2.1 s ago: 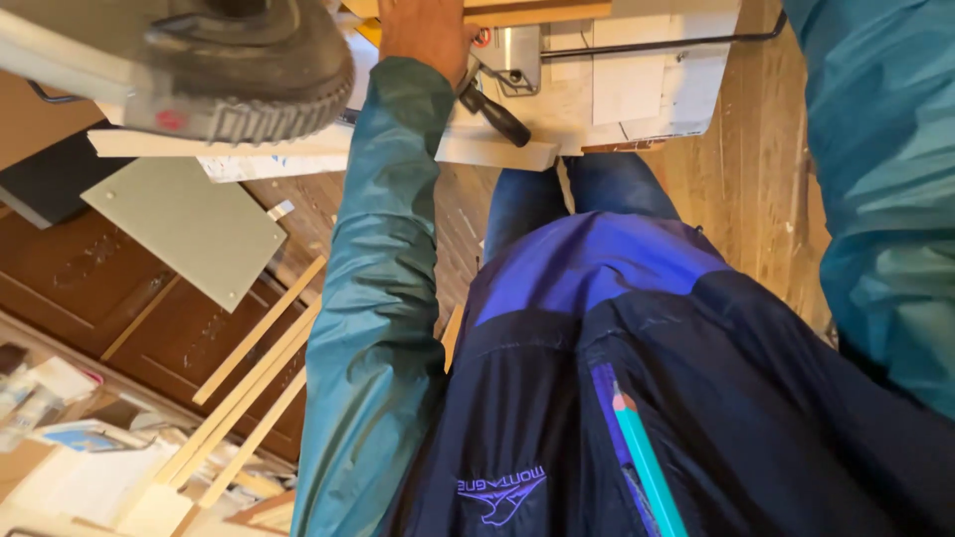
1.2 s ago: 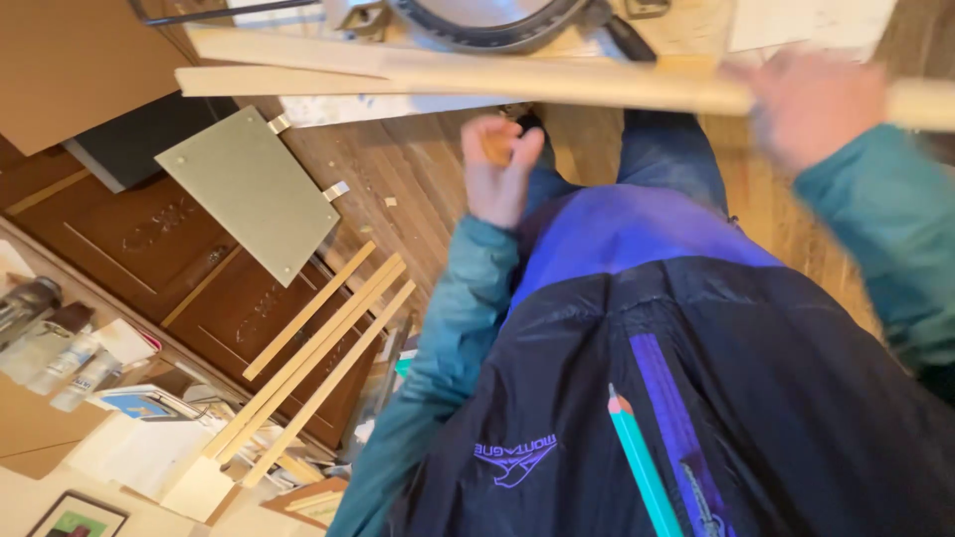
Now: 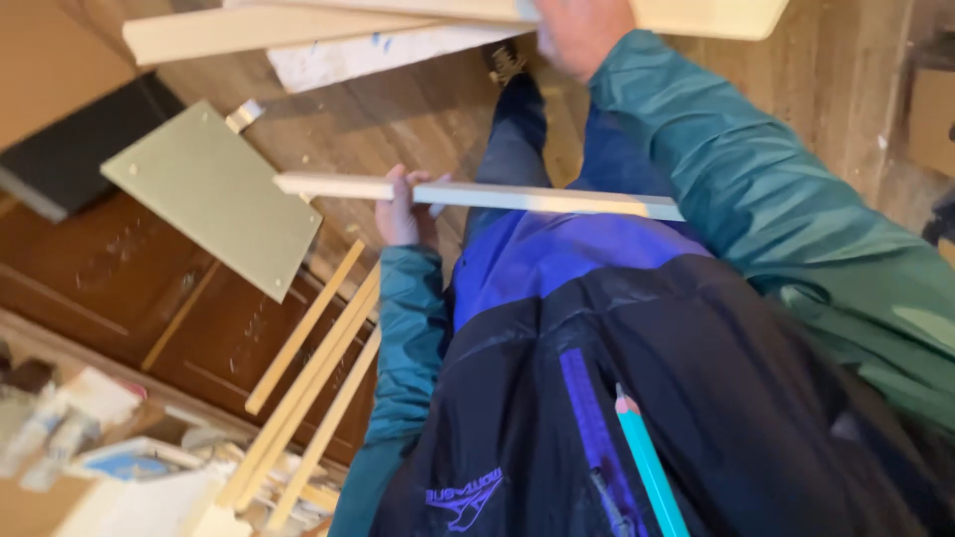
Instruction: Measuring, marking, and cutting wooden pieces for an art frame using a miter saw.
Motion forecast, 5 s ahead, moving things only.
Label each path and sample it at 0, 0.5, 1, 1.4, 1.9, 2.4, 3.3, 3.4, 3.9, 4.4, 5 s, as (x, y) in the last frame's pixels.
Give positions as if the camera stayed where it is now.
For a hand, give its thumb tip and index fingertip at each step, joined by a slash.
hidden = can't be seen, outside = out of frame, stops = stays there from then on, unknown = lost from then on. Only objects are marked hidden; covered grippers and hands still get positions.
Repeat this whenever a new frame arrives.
mitered wooden frame strip: (500, 9) (498, 153) (684, 136) (591, 186) (603, 198) (615, 224) (536, 222) (528, 234) (543, 250) (548, 242) (557, 233)
mitered wooden frame strip: (485, 195) (482, 185) (552, 198) (570, 218) (598, 228) (607, 237) (536, 236) (530, 248) (548, 263) (554, 256) (563, 246)
left hand: (398, 176)/(404, 166) (383, 180)/(389, 173) (450, 188)/(449, 175) (497, 202)/(496, 194) (524, 216)/(520, 190) (451, 197)/(378, 204) (362, 226)/(311, 240) (322, 256)/(285, 269) (294, 337)/(293, 335) (303, 342)/(299, 340) (323, 331)/(319, 332)
right hand: (548, 19)/(551, 12) (593, 195)/(595, 137) (744, 219)/(764, 178) (719, 254)/(720, 207) (729, 260)/(715, 218) (719, 256)/(701, 222) (728, 233)/(712, 196) (749, 230)/(733, 196) (773, 227)/(783, 186) (767, 183)/(787, 151) (757, 168)/(797, 138)

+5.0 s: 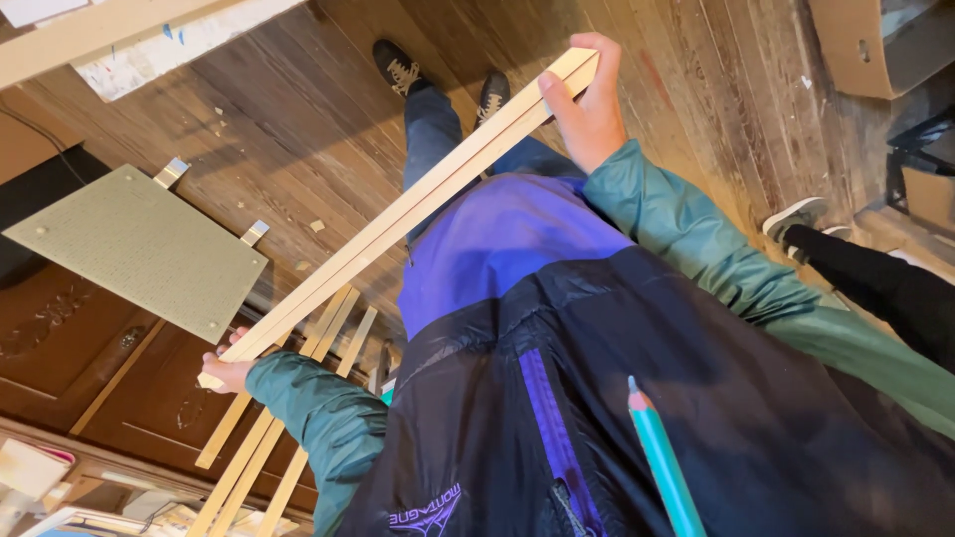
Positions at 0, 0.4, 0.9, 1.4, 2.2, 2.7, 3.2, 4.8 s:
mitered wooden frame strip: (406, 204) (410, 200) (420, 191) (434, 159) (425, 60) (476, 108) (460, 115) (401, 25)
mitered wooden frame strip: (416, 218) (419, 213) (429, 204) (442, 173) (435, 75) hidden hidden (385, 5)
left hand: (204, 356)/(208, 360) (200, 346)/(200, 356) (206, 333)/(204, 344) (234, 279)/(224, 305) (154, 215)/(181, 209) (187, 259)/(173, 254) (189, 251)/(183, 242) (189, 165)/(188, 143)
right hand: (548, 80)/(576, 40) (566, 73)/(588, 46) (592, 63)/(597, 44) (592, 24)/(613, 44) unknown

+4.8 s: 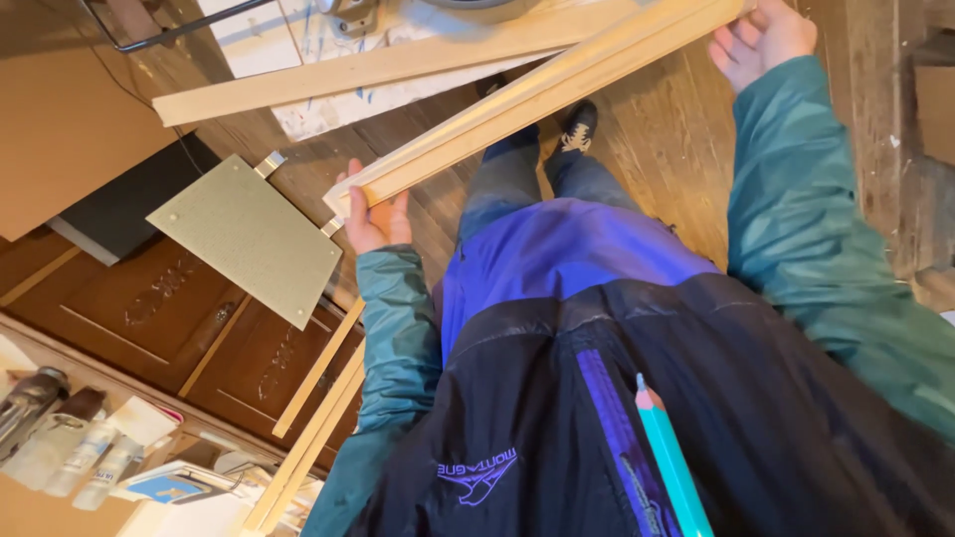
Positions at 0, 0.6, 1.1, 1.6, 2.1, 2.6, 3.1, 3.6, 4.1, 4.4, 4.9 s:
mitered wooden frame strip: (560, 87) (572, 70) (529, 107) (509, 121) (504, 123) (515, 120) (518, 119) (515, 141) (500, 147) stops
mitered wooden frame strip: (549, 67) (560, 50) (520, 89) (502, 104) (496, 105) (506, 101) (510, 105) (507, 124) (492, 132) stops
teal pencil: (671, 459) (671, 459) (764, 113) (619, 84) (616, 85) (654, 65) (688, 46) (694, 61) (676, 100) (565, 62) (576, 66)
left hand: (350, 193)/(345, 170) (354, 180)/(345, 158) (336, 191)/(328, 170) (337, 199)/(327, 178) (336, 200)/(325, 180) (336, 202)/(316, 178) (336, 232)/(313, 187) (335, 203)/(315, 187) (334, 218)/(296, 198) stops

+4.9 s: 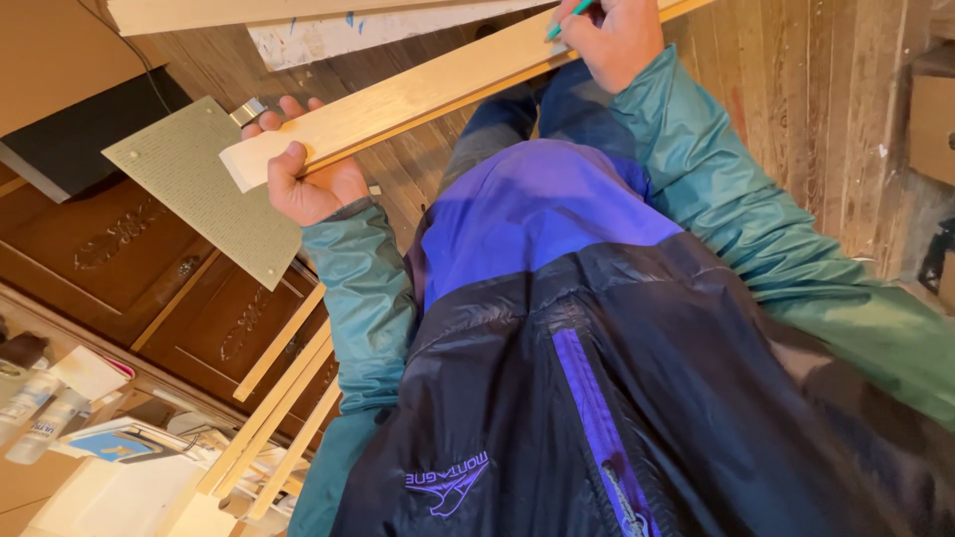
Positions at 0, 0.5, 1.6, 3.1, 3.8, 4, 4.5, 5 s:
mitered wooden frame strip: (477, 94) (481, 90) (599, 99) (592, 284) (563, 323) (556, 351) (554, 350) (546, 337)
mitered wooden frame strip: (472, 75) (473, 71) (590, 79) (574, 285) (550, 322) (545, 348) (541, 348) (533, 334)
teal pencil: (575, 15) (666, 41) hidden hidden (648, 62) outside outside outside
left hand: (294, 151)/(246, 124) (294, 155)/(251, 132) (348, 210)/(314, 208) (569, 425)/(551, 414) (544, 453)/(530, 453) (533, 434)/(520, 451) (538, 398)/(520, 418) (528, 388)/(509, 410)
right hand: (566, 21)/(561, 19) outside/(654, 21) outside (578, 140)/(561, 148) (639, 81)/(665, 87) outside outside outside

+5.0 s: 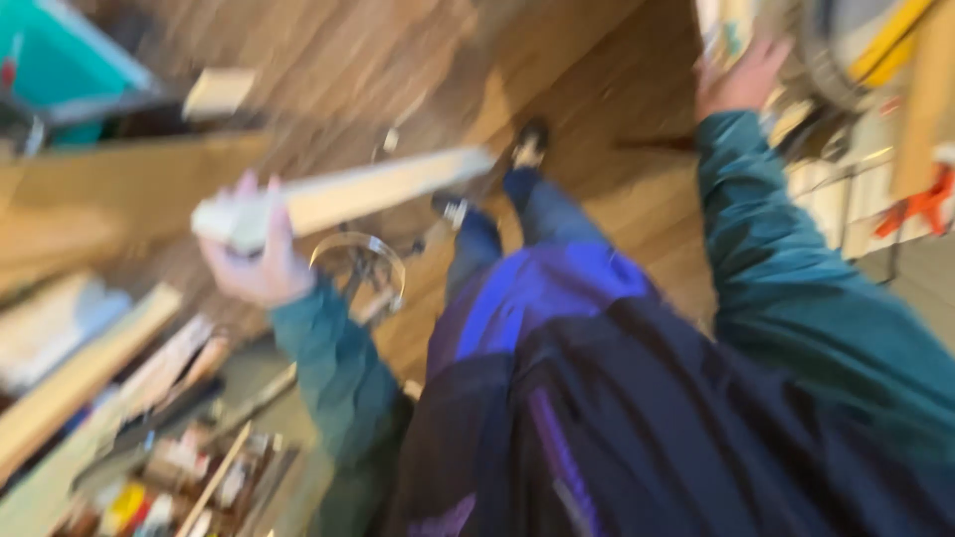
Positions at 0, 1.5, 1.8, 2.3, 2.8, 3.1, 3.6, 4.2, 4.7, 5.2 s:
mitered wooden frame strip: (358, 201) (357, 172) (338, 172) (332, 181) (333, 184) (334, 187) (334, 186) (335, 186) (336, 186) (269, 160)
mitered wooden frame strip: (354, 183) (357, 150) (337, 153) (330, 162) (331, 165) (332, 168) (332, 168) (333, 168) (334, 167) (265, 139)
teal pencil: (731, 40) (484, 151) (469, 150) (464, 149) (462, 149) (459, 149) (460, 150) (460, 150) (458, 153) (387, 123)
left hand: (275, 207)/(213, 196) (221, 179)/(182, 119) (195, 200)/(150, 138) (182, 220)/(137, 162) (187, 224)/(138, 168) (191, 228)/(140, 171) (195, 230)/(145, 173) (196, 229)/(145, 173) (203, 229)/(153, 172) (139, 196)/(84, 137)
right hand: (695, 72)/(751, 31) (482, 197)/(481, 153) (466, 194)/(457, 150) (466, 190)/(456, 150) (465, 191)/(453, 147) (463, 191)/(452, 150) (465, 192)/(452, 148) (465, 193)/(453, 151) (461, 196)/(449, 152) (393, 173)/(379, 124)

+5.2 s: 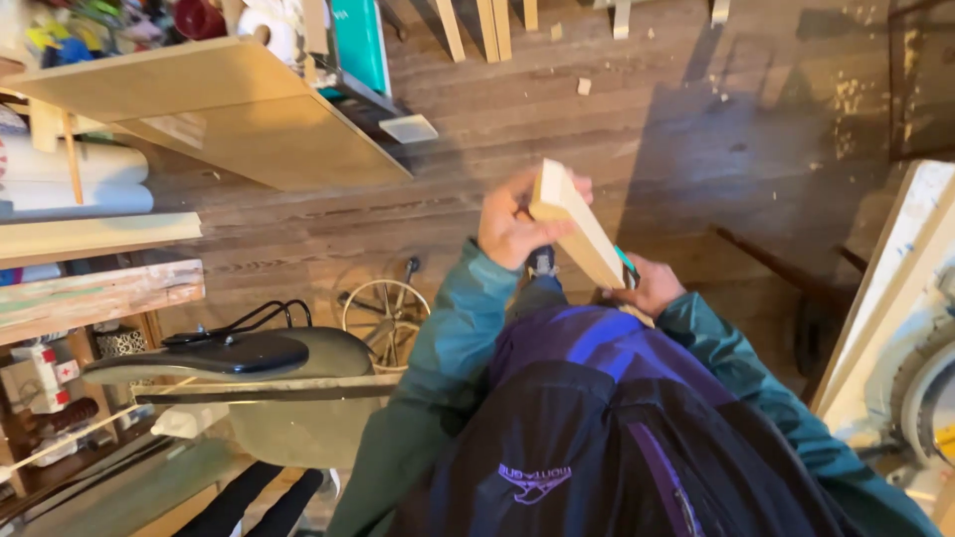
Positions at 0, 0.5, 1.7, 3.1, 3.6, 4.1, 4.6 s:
mitered wooden frame strip: (577, 243) (570, 201) (544, 188) (625, 229) (641, 252) (593, 251) (605, 249)
mitered wooden frame strip: (589, 231) (583, 189) (553, 168) hidden (633, 286) (579, 277) (590, 278)
teal pencil: (627, 264) (645, 227) (654, 219) (692, 271) (678, 263) (696, 279) (664, 283)
left hand: (569, 229)/(568, 177) (551, 122)/(534, 77) (438, 104)/(436, 69) (466, 157)/(506, 128) (450, 150)/(459, 145) (457, 147)/(460, 142) (464, 145)/(469, 138)
right hand: (607, 297)/(614, 259) (614, 255)/(630, 223) (633, 256)/(645, 210) (694, 280)/(708, 259) (684, 286)/(702, 247) (675, 267)/(661, 269) (654, 269)/(651, 266)

